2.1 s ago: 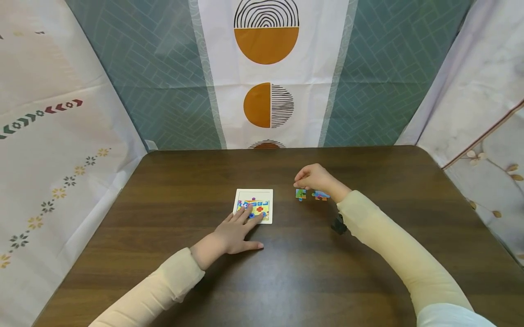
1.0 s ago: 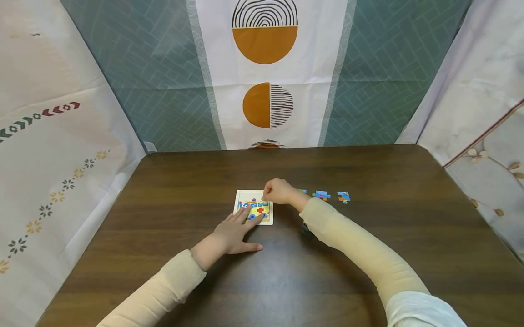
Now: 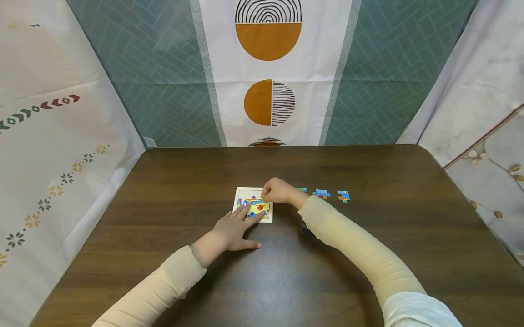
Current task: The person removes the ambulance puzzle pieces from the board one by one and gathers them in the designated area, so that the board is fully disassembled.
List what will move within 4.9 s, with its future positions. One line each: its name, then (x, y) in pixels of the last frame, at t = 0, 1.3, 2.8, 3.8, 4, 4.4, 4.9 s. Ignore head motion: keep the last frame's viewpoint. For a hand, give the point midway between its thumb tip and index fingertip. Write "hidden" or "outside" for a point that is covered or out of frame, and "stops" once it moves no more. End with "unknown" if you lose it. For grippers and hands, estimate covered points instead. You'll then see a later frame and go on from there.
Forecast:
puzzle piece with blue window and partial red cross: (264, 204) (264, 204) (318, 201) (349, 210) (348, 212) stops
right hand: (260, 201) (265, 200) (320, 199) (349, 206) stops

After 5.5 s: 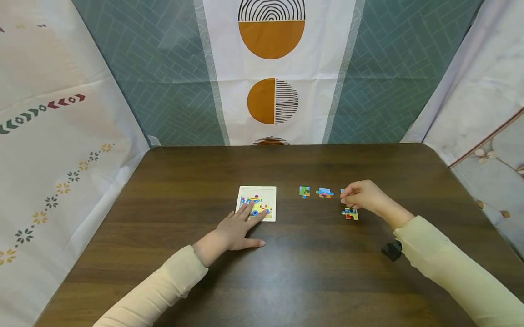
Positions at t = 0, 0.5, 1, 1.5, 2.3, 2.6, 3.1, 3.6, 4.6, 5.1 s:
yellow puzzle piece with red siren tab: (256, 202) (256, 202) (256, 202) (256, 202) (256, 203) (257, 203) (257, 203) (256, 204) (256, 201) (272, 196)
right hand: (339, 200) (307, 197) (275, 195) (256, 195) (257, 197) (255, 198) (254, 198) (252, 198) (254, 196) (269, 190)

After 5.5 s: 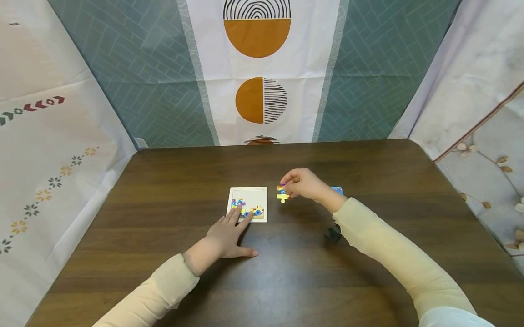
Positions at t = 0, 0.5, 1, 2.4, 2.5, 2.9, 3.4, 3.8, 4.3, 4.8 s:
yellow puzzle piece with red siren tab: (282, 193) (302, 195) (315, 201) (318, 210) stops
right hand: (281, 187) (300, 188) (313, 194) (318, 199) (318, 199) (313, 195) (293, 193) (268, 197) (243, 198) (237, 197)

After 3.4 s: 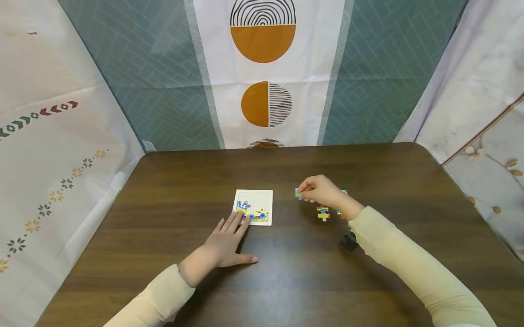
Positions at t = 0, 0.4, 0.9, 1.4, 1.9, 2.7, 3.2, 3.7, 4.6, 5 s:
puzzle piece with cartoon eyes windshield: (243, 206) (243, 206) (243, 206) (243, 206) (242, 205) (242, 206) (242, 205) (242, 205) (248, 201) (258, 198)
right hand: (298, 195) (272, 199) (248, 200) (242, 199) (241, 200) (241, 199) (240, 202) (240, 201) (246, 198) (255, 194)

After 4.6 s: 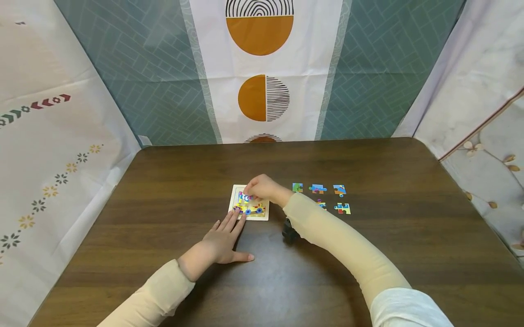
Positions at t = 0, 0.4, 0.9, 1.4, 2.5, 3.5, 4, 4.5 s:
puzzle piece with cartoon eyes windshield: (245, 197) (255, 194) (276, 197) (295, 204) (302, 208) stops
right hand: (243, 194) (252, 190) (274, 194) (293, 200) (301, 204) (279, 205) (262, 203) (255, 202)

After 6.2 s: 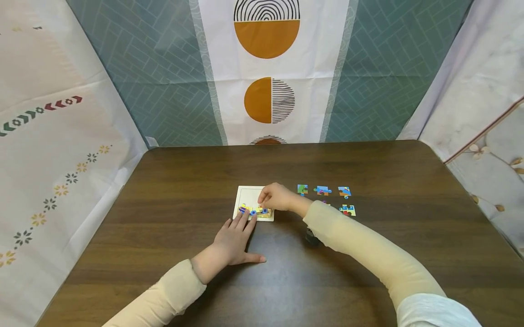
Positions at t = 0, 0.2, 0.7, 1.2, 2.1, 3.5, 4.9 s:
yellow corner puzzle piece with blue wheel: (264, 212) (268, 211) (287, 209) (318, 214) (356, 228) (354, 231) hidden
right hand: (259, 206) (262, 205) (281, 202) (313, 206) (347, 219) (335, 210) (264, 204)

